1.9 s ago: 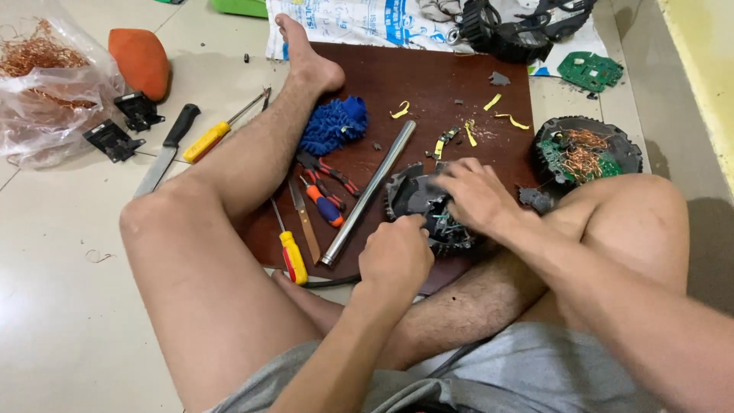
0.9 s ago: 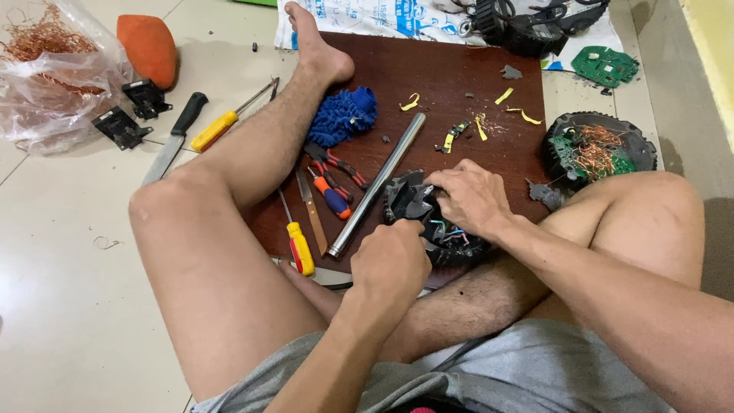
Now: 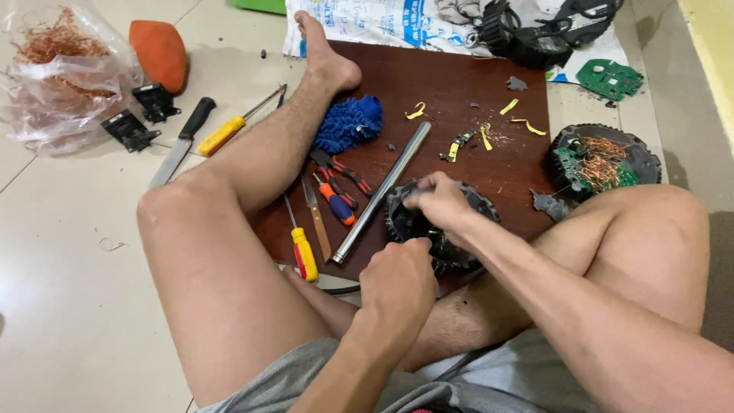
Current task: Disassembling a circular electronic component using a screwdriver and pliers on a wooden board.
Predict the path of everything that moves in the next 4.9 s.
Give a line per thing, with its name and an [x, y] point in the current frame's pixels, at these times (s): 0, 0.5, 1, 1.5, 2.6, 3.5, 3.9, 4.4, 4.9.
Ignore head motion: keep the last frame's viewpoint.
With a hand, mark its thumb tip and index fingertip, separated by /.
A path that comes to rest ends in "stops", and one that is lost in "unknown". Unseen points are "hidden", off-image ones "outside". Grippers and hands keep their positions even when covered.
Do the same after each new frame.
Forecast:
round black finned housing with cable: [443, 227] [442, 224] [442, 226] [461, 226] [450, 225] [446, 233] stops
screwdriver with dark blue handle: hidden [425, 237] [415, 234] [405, 231] [389, 239] hidden hidden [381, 230] [359, 240]
rounded gray potting fragment: [417, 193] [504, 149] stops
left hand: [415, 272]/[424, 259] [420, 260]/[421, 245] [413, 264]/[421, 257] [401, 240]/[408, 233] [380, 254]/[392, 247] [367, 254]/[372, 253] [367, 250]/[371, 253] [374, 239]/[381, 236] [357, 248]/[355, 252]
right hand: [402, 204]/[414, 191] [468, 180]/[479, 189] [476, 208]/[483, 212] [469, 187]/[481, 174] [484, 198]/[486, 187] [473, 202]/[473, 191] [471, 203]/[471, 192] [469, 205]/[469, 195] [463, 202]/[459, 191]

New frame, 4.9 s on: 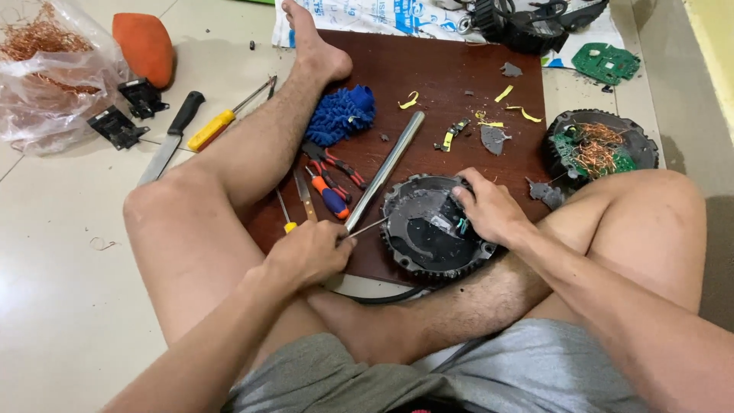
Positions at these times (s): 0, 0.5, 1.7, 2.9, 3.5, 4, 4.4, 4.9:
round black finned housing with cable: [438, 226] [435, 232] [437, 221] [440, 220] [433, 204] [430, 212] stops
screwdriver with dark blue handle: [350, 235] [382, 208] [341, 230] [353, 246] [373, 226] [364, 221] [347, 222] [342, 234]
large jagged gray potting fragment: [411, 212] [411, 212] [405, 208] [493, 137] [499, 142] stops
left hand: [347, 243]/[346, 247] [375, 212]/[353, 216] [334, 243]/[326, 245] [355, 257]/[360, 233] [357, 245]/[360, 240] [351, 239]/[362, 228] [329, 234]/[346, 228] [330, 250]/[346, 239]
right hand: [453, 195]/[450, 183] [446, 200]/[444, 187] [400, 224]/[403, 210] [462, 175]/[491, 169] [459, 190]/[477, 174] [461, 197]/[467, 184] [460, 195]/[463, 180] [386, 211]/[403, 198]

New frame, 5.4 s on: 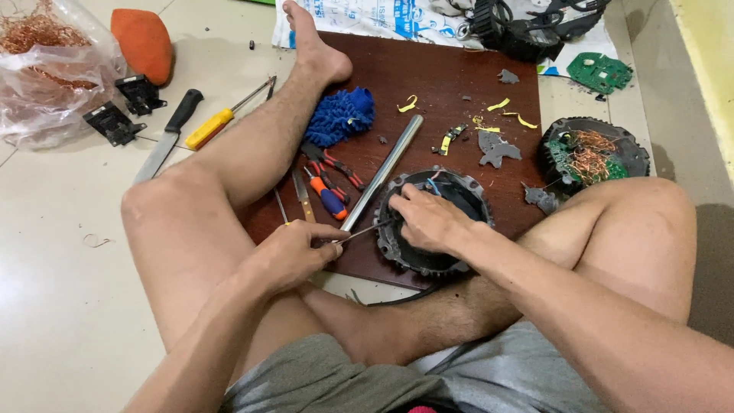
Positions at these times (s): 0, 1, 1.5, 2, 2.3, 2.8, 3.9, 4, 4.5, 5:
round black finned housing with cable: [434, 221] [449, 224] [444, 222] [444, 222] [435, 223] [444, 223] [452, 197] [451, 197] stops
screwdriver with dark blue handle: [344, 239] [351, 243] [373, 245] [377, 264] [394, 239] [398, 253] [400, 264] [398, 264] [391, 277] [400, 268]
small gray potting fragment: [398, 213] [478, 128] [485, 144] stops
left hand: [336, 249]/[349, 240] [336, 254]/[352, 247] [357, 255]/[370, 256] [368, 282]/[369, 276] [388, 257]/[390, 258] [388, 272]/[384, 277] [382, 270]/[397, 266] [382, 270]/[391, 266] [381, 287]/[383, 279] [393, 283]/[396, 269]
right hand: [412, 226]/[400, 213] [482, 133]/[512, 105] [472, 199]/[479, 188] [479, 199]/[485, 197] [470, 204]/[478, 200] [480, 204]/[490, 204] [494, 182]/[504, 171] [493, 184]/[503, 173] [491, 185]/[498, 184] [474, 179]/[509, 159]

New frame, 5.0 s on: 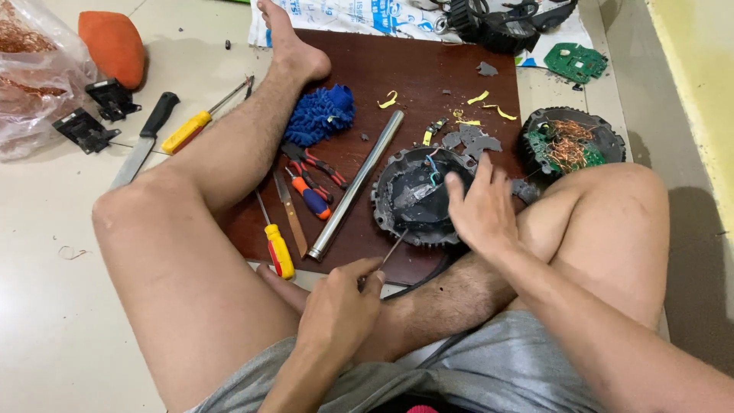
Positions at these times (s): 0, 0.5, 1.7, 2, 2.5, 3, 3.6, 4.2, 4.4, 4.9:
round black finned housing with cable: [425, 196] [432, 200] [434, 198] [424, 204] [430, 203] [439, 193] [450, 194] [448, 196] [446, 200] [441, 207]
screwdriver with dark blue handle: [380, 266] [380, 263] [378, 232] [381, 229] [386, 224] [390, 220] [399, 217] [400, 219] [398, 221] hidden
left hand: [372, 282]/[376, 268] [368, 279]/[376, 267] [368, 240]/[374, 248] [365, 244]/[366, 250] [380, 261]/[376, 262] [388, 228]/[387, 226] [395, 227]/[400, 228] [392, 249]/[397, 234] [387, 256]/[388, 248] [388, 236]/[390, 237]
right hand: [452, 175]/[486, 154] [411, 221]/[427, 230] [447, 160]/[470, 152] [455, 179]/[463, 167] [472, 188]/[475, 183] [479, 182]/[489, 174] [490, 185]/[503, 172] [489, 185]/[500, 177] [483, 185]/[491, 177] [478, 192]/[486, 182]

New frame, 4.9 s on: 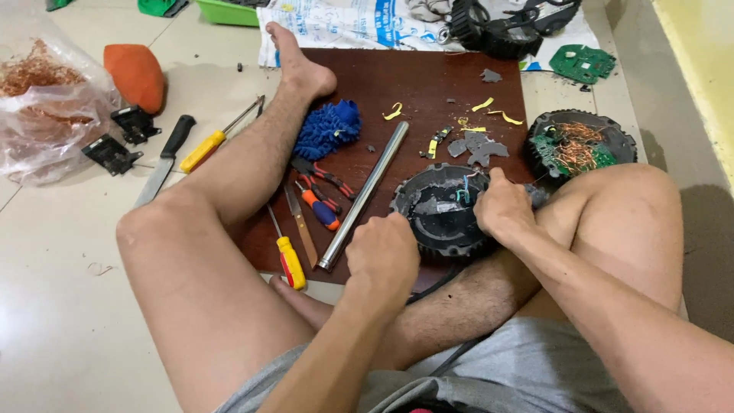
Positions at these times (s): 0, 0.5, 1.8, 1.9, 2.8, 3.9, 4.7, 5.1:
round black finned housing with cable: [445, 211] [450, 216] [456, 144] [469, 119] [449, 163] [427, 229] stops
screwdriver with dark blue handle: hidden hidden [333, 236] [332, 243] [329, 230] hidden [378, 297] [378, 297]
black flexible inner liner: [447, 219] hidden hidden hidden hidden [430, 227] [433, 230] [431, 224]
left hand: [391, 242]/[393, 242] [386, 244]/[388, 246] [336, 233]/[339, 226] [336, 243]/[342, 242] [330, 242]/[333, 232] [389, 254]/[370, 247] stops
right hand: [481, 195]/[490, 184] [478, 197]/[485, 188] [485, 141]/[496, 135] [483, 108]/[515, 86] [472, 143]/[478, 135] [428, 267]/[435, 254] [450, 249]/[450, 205] [423, 233]/[449, 188]

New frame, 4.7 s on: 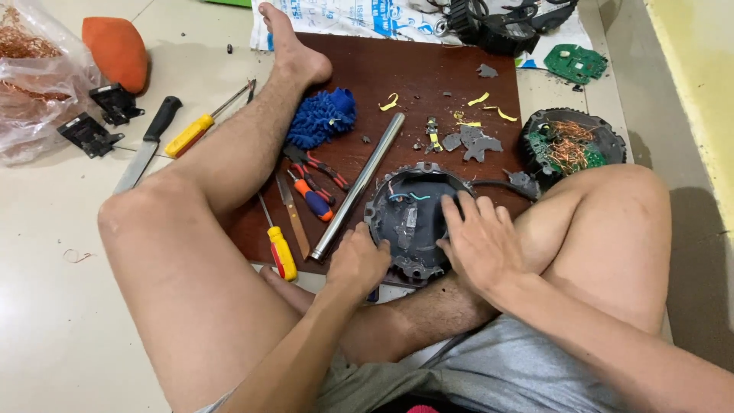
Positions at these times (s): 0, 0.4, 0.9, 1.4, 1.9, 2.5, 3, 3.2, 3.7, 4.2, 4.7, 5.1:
round black finned housing with cable: [421, 223] [420, 221] [420, 222] [420, 222] [420, 222] [421, 225] [434, 212] [429, 212] [436, 217] [436, 220] [424, 227] [417, 228]
black flexible inner liner: [430, 224] [428, 217] [432, 211] [424, 217] [420, 202] [411, 206] [427, 194] [419, 199] [435, 206] [421, 224] [407, 219] [395, 220]
left hand: [383, 243]/[365, 236] [384, 243]/[365, 237] [386, 245]/[367, 237] [386, 246]/[364, 234] [388, 246]/[367, 236] [385, 245]/[367, 238] [390, 219]/[379, 227] [384, 226]/[377, 236] [386, 226]/[380, 236] [389, 224]/[365, 198] [381, 216]/[394, 209] [365, 226]/[377, 218]
right hand: [445, 243]/[447, 199] [419, 226]/[447, 182] [422, 213]/[441, 179] [434, 200]/[414, 177] [418, 194]/[420, 189] [419, 181]/[421, 180] [434, 161]/[429, 159] [430, 168]/[417, 162] [443, 181]/[445, 180] [430, 208]/[433, 210] [419, 202]/[402, 198] [394, 208]/[395, 206]

